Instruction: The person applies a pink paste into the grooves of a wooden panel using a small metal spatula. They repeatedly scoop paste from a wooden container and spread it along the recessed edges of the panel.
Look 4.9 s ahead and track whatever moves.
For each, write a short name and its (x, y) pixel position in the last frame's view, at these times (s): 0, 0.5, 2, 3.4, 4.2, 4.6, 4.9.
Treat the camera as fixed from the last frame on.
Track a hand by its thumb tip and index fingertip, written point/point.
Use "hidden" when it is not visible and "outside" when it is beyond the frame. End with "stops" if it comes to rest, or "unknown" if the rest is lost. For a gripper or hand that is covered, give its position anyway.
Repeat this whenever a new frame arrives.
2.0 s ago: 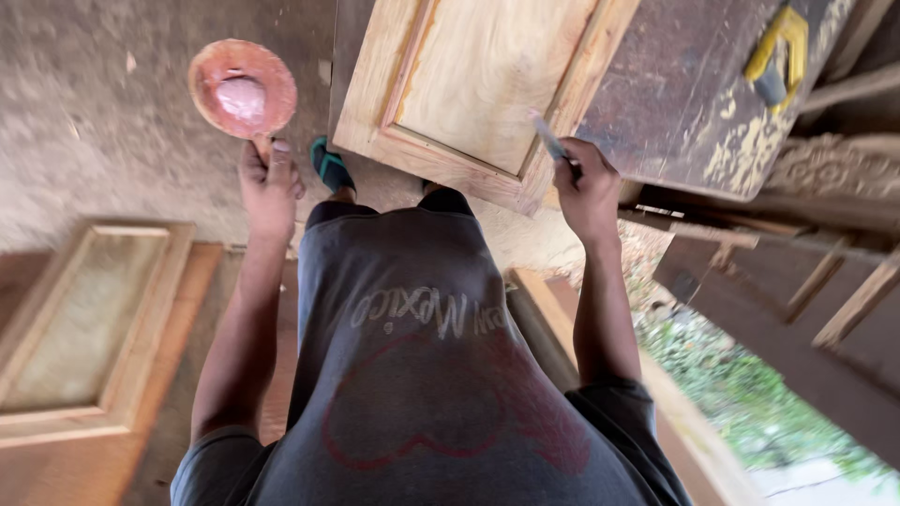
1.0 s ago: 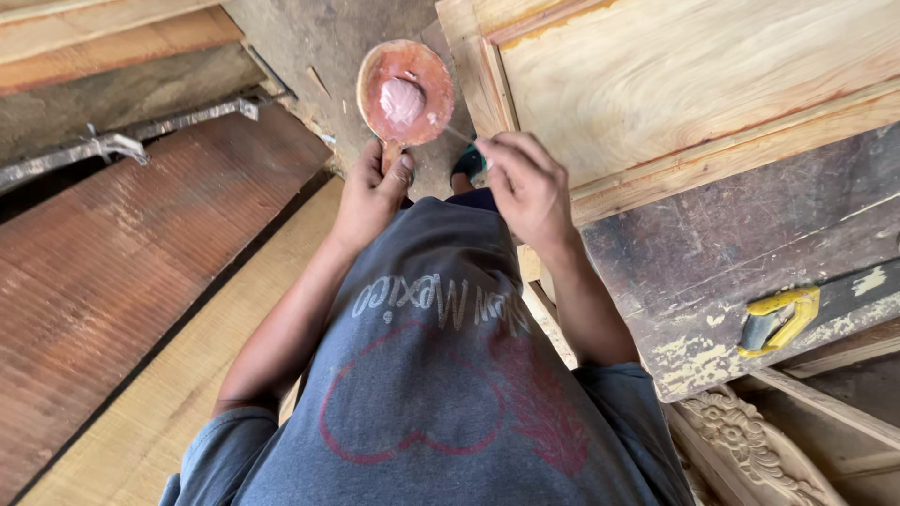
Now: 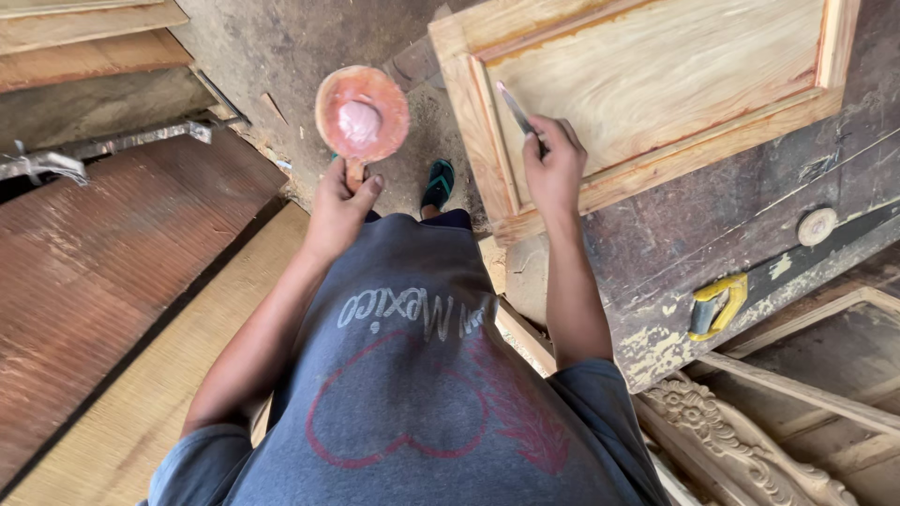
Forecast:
round wooden paddle with pink paste: (361, 115) (356, 131) (368, 94) (366, 86) (366, 79) (363, 86) (355, 91)
small metal spatula: (523, 119) (514, 66) (521, 70) (524, 64) (531, 101) (518, 60) (513, 44)
left hand: (379, 179)/(370, 172) (386, 182)/(384, 166) (392, 153)/(392, 142) (392, 145)/(389, 130) (394, 138)/(391, 124) (391, 144)/(391, 133) (385, 147)/(383, 135)
right hand: (529, 137)/(529, 116) (532, 81)/(525, 62) (532, 88)/(522, 68) (530, 82)/(531, 50) (544, 114)/(542, 105) (530, 86)/(523, 57) (525, 69)/(520, 41)

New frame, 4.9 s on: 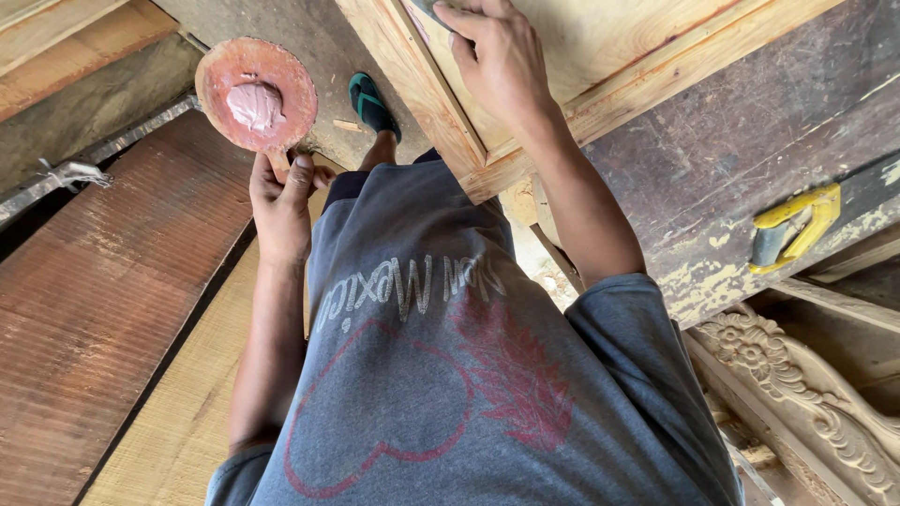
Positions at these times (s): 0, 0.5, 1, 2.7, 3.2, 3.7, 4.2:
round wooden paddle with pink paste: (256, 97) (257, 96) (260, 92) (260, 99) (257, 97) (255, 96) (273, 89)
small metal spatula: (435, 10) (429, 13) (439, 22) hidden hidden (480, 20) (454, 49)
right hand: (455, 37)/(442, 5) (454, 44)/(440, 15) (484, 36)/(453, 17) unknown

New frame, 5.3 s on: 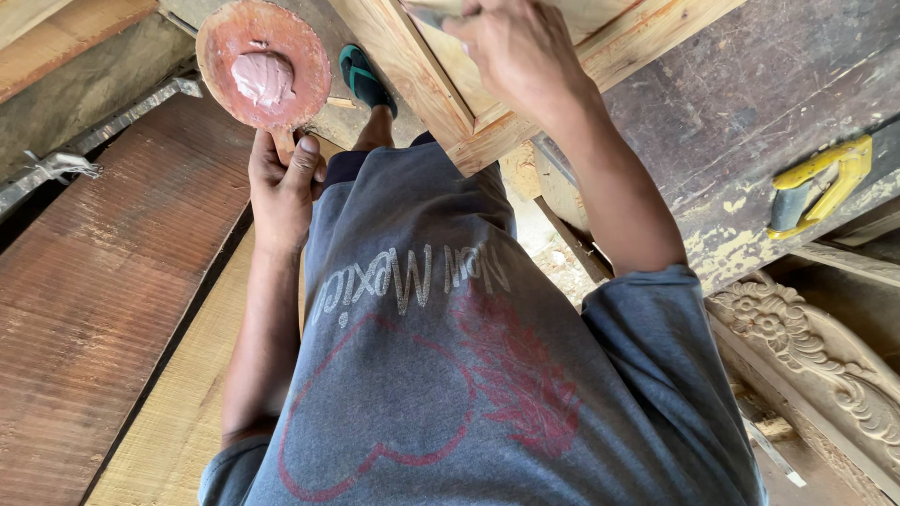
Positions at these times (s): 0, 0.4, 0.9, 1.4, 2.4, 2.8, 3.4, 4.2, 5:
round wooden paddle with pink paste: (263, 69) (257, 75) (252, 75) (253, 76) (238, 82) (241, 73) (242, 62) (338, 14) (450, 32)
small metal spatula: (443, 11) (476, 70) (443, 20) (420, 6) (456, 2) (465, 12) (473, 17) (508, 148) (547, 198)
left hand: (308, 137)/(304, 129) (301, 136)/(297, 131) (300, 139)/(295, 128) (301, 139)/(294, 127) (289, 144)/(283, 133) (290, 135)/(285, 126) (291, 128)/(284, 112) (356, 99)/(355, 86) (427, 115)/(416, 107)
right hand: (468, 38)/(453, 25) (487, 90)/(484, 83) (469, 57)/(456, 42) (457, 19)/(435, 6) (498, 16)/(471, 14) (511, 20)/(495, 13) (524, 20)/(510, 18) (507, 170)/(516, 149) (528, 212)/(542, 198)

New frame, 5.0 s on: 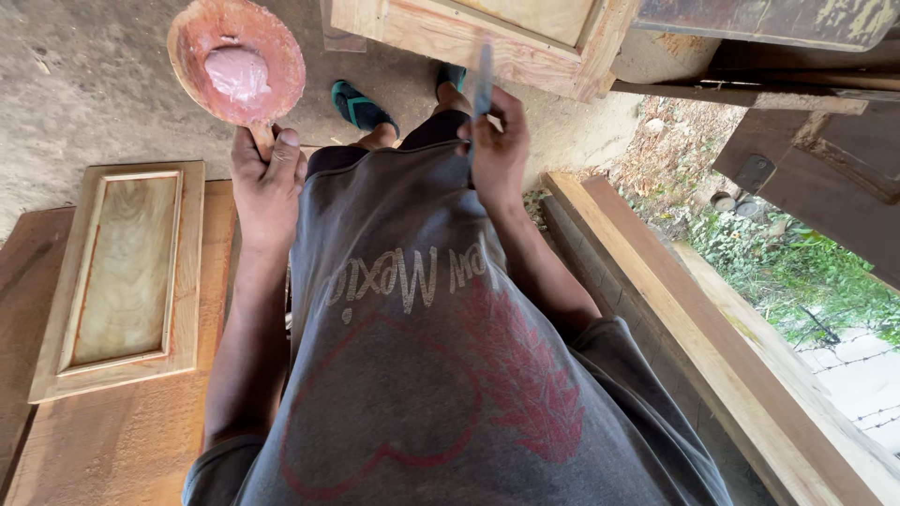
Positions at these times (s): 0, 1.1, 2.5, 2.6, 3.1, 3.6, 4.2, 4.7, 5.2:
round wooden paddle with pink paste: (236, 63) (226, 70) (139, 105) (138, 107) (135, 108) (135, 109) (134, 113) (139, 113) (118, 129)
small metal spatula: (482, 91) (299, 97) (347, 72) (359, 75) (362, 74) (344, 75) (293, 59) (375, 39) (371, 56)
left hand: (291, 132)/(281, 135) (272, 140)/(263, 122) (202, 148)/(197, 146) (200, 150)/(194, 147) (197, 149)/(192, 148) (196, 148)/(193, 151) (195, 150)/(193, 151) (196, 149)/(195, 154) (182, 161)/(184, 161)
right hand: (477, 120)/(479, 96) (351, 102)/(315, 87) (380, 73)/(359, 78) (386, 84)/(371, 89) (392, 80)/(378, 85) (383, 76)/(359, 80) (335, 56)/(309, 60) (393, 38)/(371, 52) unknown

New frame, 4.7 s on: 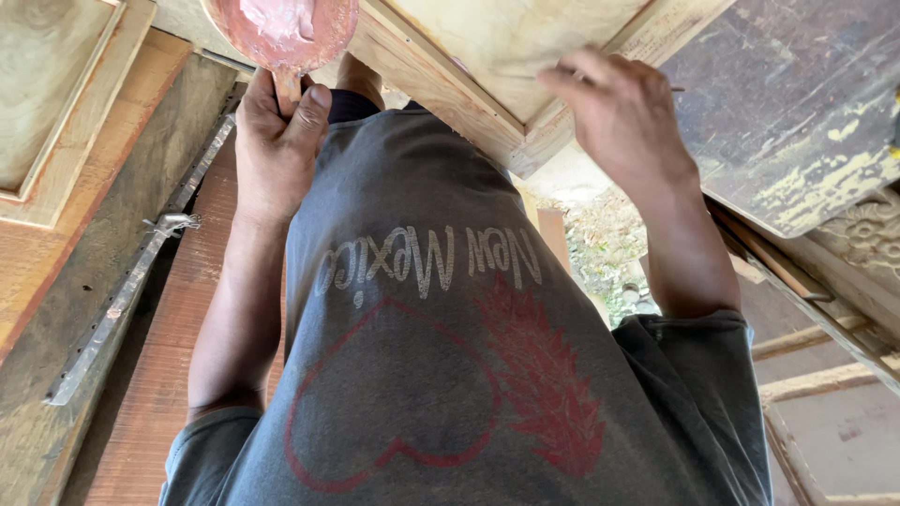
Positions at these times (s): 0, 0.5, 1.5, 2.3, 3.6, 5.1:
round wooden paddle with pink paste: (280, 14) (245, 19) (307, 24) (371, 27) (310, 44) (306, 42)
small metal spatula: (551, 67) (535, 79) (506, 100) (437, 67) (501, 91) (497, 81)
left hand: (321, 86)/(312, 87) (300, 91)/(296, 86) (344, 99)/(335, 104) (385, 116)/(382, 89) (344, 108)/(342, 100) (340, 102)/(331, 110)

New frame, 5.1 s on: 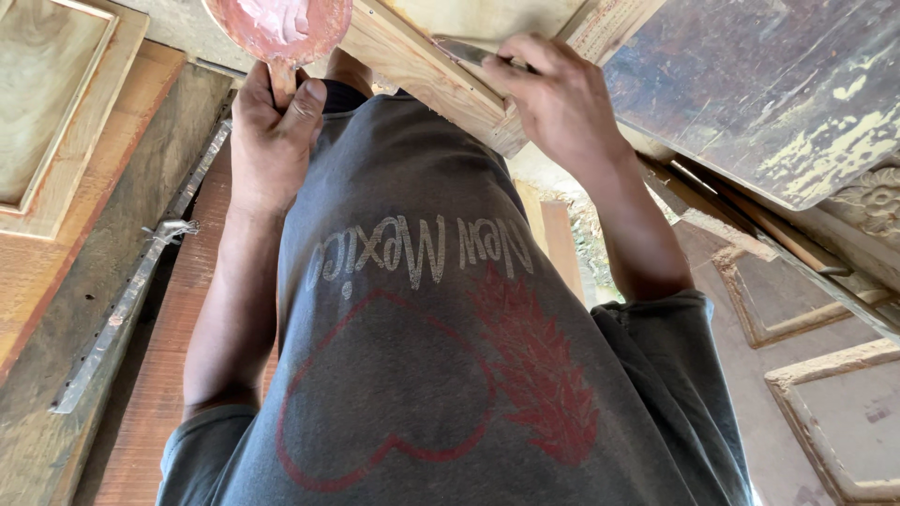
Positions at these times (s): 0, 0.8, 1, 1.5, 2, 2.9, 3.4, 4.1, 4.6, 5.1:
round wooden paddle with pink paste: (278, 11) (267, 9) (272, 9) (267, 7) (272, 11) (231, 14) (229, 12) (229, 16) (267, 23) (191, 22)
small metal spatula: (481, 56) (522, 84) (492, 64) (493, 56) (437, 15) (472, 18) (448, 3) (550, 65) (503, 99) (680, 13)
left hand: (317, 76)/(308, 85) (308, 73)/(303, 82) (310, 73)/(303, 85) (310, 77)/(301, 87) (313, 74)/(305, 83) (283, 76)/(280, 78) (282, 72)/(277, 73) (282, 81)/(278, 83) (308, 82)/(299, 93) (284, 79)/(262, 64)
right hand: (515, 74)/(492, 70) (539, 104)/(519, 98) (530, 92)/(502, 84) (514, 78)/(500, 73) (468, 41)/(461, 31) (549, 4)/(518, 11) outside (570, 76)/(551, 55) (522, 116)/(515, 90) (673, 28)/(667, 24)

